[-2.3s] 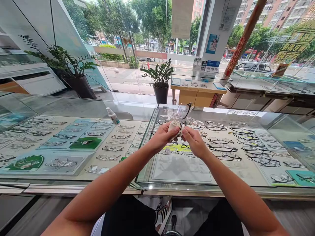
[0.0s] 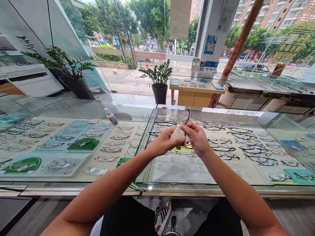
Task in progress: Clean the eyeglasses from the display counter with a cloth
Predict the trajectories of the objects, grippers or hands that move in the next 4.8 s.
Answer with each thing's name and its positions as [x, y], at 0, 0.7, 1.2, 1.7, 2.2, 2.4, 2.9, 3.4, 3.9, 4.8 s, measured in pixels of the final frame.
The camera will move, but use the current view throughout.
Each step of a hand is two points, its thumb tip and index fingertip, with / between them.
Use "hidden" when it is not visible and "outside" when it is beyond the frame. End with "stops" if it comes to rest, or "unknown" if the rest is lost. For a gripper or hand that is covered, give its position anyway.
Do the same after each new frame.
black half-rim eyeglasses: [186, 127] [187, 126] [183, 131] [180, 134] stops
beige cleaning cloth: [179, 135] [179, 137] [171, 125] [170, 128] [172, 128] [173, 127] [173, 126] [171, 127] [170, 127] [170, 130]
left hand: [186, 140]/[185, 136] [180, 129]/[182, 136] [169, 117]/[175, 122] [174, 124]/[175, 131] [177, 133]/[176, 130] [177, 132]/[177, 130] [178, 131]/[178, 130] [180, 131]/[177, 129] [181, 132]/[176, 130] [174, 123]/[175, 131]
right hand: [184, 126]/[184, 130] [186, 126]/[188, 128] [183, 130]/[184, 133] [179, 134]/[181, 137] [180, 133]/[182, 137] [181, 132]/[182, 136] [181, 132]/[183, 136] [179, 133]/[181, 137] [177, 136]/[180, 139] [178, 133]/[181, 137]

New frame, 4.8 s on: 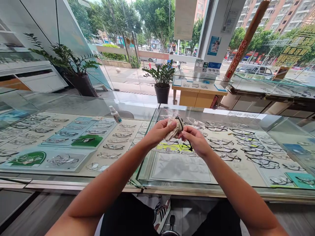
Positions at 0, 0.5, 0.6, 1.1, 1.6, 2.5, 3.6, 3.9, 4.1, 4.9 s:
black half-rim eyeglasses: [183, 133] [183, 134] [182, 135] [181, 136] [183, 134] [180, 137] [181, 137] [182, 138] [180, 138] [194, 124]
beige cleaning cloth: [173, 128] [174, 126] [175, 126] [172, 126] [174, 128] [174, 129] [173, 129] [175, 129] [173, 129] [150, 126]
left hand: [177, 122]/[177, 130] [183, 130]/[179, 129] [184, 130]/[178, 129] [179, 122]/[174, 132] [179, 130]/[179, 131] [182, 127]/[176, 130] [178, 122]/[175, 133] [183, 130]/[177, 130] [180, 124]/[176, 134] [155, 109]/[146, 108]
right hand: [181, 132]/[183, 136] [181, 132]/[183, 137] [181, 133]/[183, 137] [178, 136]/[181, 140] [182, 133]/[184, 137] [179, 135]/[182, 140] [179, 135]/[181, 141] [181, 134]/[183, 140] [178, 137]/[180, 143] [195, 126]/[194, 127]

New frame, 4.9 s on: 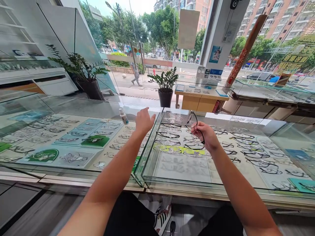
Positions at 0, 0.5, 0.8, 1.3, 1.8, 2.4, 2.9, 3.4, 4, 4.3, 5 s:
black half-rim eyeglasses: [195, 126] [192, 135] [191, 133] [183, 123] [198, 78] [205, 83] [203, 85] [208, 81] [208, 74] [205, 74] [202, 73]
beige cleaning cloth: [155, 126] [143, 125] stops
left hand: [159, 112]/[151, 111] [188, 140]/[185, 118] [188, 138]/[186, 120] [179, 125]/[172, 111] [189, 91]/[174, 63] [197, 104]/[181, 67] [198, 107]/[177, 71] [192, 105]/[178, 67] [187, 92]/[180, 61] [185, 89]/[174, 65] [184, 85]/[175, 67]
right hand: [196, 128]/[195, 129] [193, 135]/[194, 138] [193, 132]/[193, 138] [208, 118]/[208, 127] [237, 93]/[224, 77] [210, 103]/[222, 76] [212, 102]/[221, 82] [218, 101]/[237, 70] [225, 94]/[242, 67] [221, 90]/[238, 67] [220, 89]/[233, 65]

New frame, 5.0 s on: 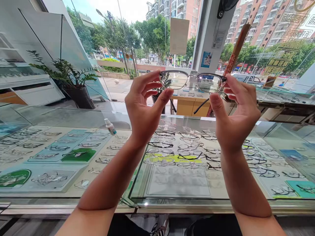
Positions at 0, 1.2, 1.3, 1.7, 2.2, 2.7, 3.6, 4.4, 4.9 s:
left hand: [173, 95]/[162, 74] [175, 96]/[159, 77] [178, 98]/[158, 76] [180, 100]/[159, 75] [182, 101]/[160, 74] [185, 103]/[162, 77] [183, 101]/[158, 74] [180, 104]/[157, 70] [181, 103]/[160, 74]
right hand: [213, 97]/[225, 72] [220, 98]/[216, 77] [207, 99]/[214, 77] [204, 99]/[217, 78] [203, 99]/[220, 77] [202, 100]/[218, 78] [201, 100]/[219, 81] [201, 102]/[219, 80] [200, 103]/[219, 81]

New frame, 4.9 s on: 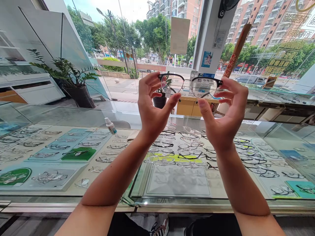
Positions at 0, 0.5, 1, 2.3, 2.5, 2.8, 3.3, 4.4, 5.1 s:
black half-rim eyeglasses: [188, 85] [189, 86] [189, 87] [187, 86] [188, 86] [188, 85] [186, 85] [186, 90] [188, 91]
left hand: [181, 103]/[161, 74] [181, 99]/[162, 77] [181, 98]/[164, 80] [182, 100]/[159, 78] [181, 102]/[158, 76] [179, 103]/[158, 75] [180, 102]/[157, 74] [180, 107]/[154, 77] [183, 107]/[159, 78]
right hand: [201, 103]/[219, 81] [200, 102]/[220, 79] [201, 101]/[219, 79] [201, 101]/[214, 81] [201, 101]/[214, 81] [201, 100]/[217, 79] [200, 102]/[215, 79] [221, 92]/[219, 88] [222, 94]/[218, 90]

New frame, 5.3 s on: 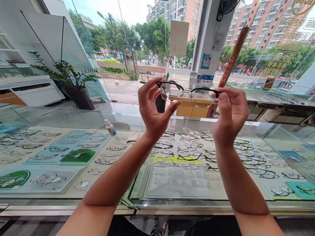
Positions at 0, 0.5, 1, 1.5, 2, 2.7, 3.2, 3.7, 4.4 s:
black half-rim eyeglasses: [187, 93] [187, 93] [189, 93] [190, 94] [191, 95] [189, 94] [187, 93] [189, 99] [193, 102]
left hand: [180, 109]/[158, 81] [181, 109]/[156, 81] [181, 110]/[160, 81] [184, 109]/[164, 83] [186, 105]/[168, 86] [184, 106]/[165, 84] [181, 107]/[162, 84] [189, 115]/[175, 88] [191, 114]/[182, 87]
right hand: [221, 96]/[215, 90] [219, 94]/[215, 93] [221, 94]/[214, 94] [220, 96]/[216, 95] [218, 93]/[215, 94] [215, 93]/[210, 91] [214, 94]/[208, 89] [196, 102]/[193, 99] [194, 105]/[192, 108]

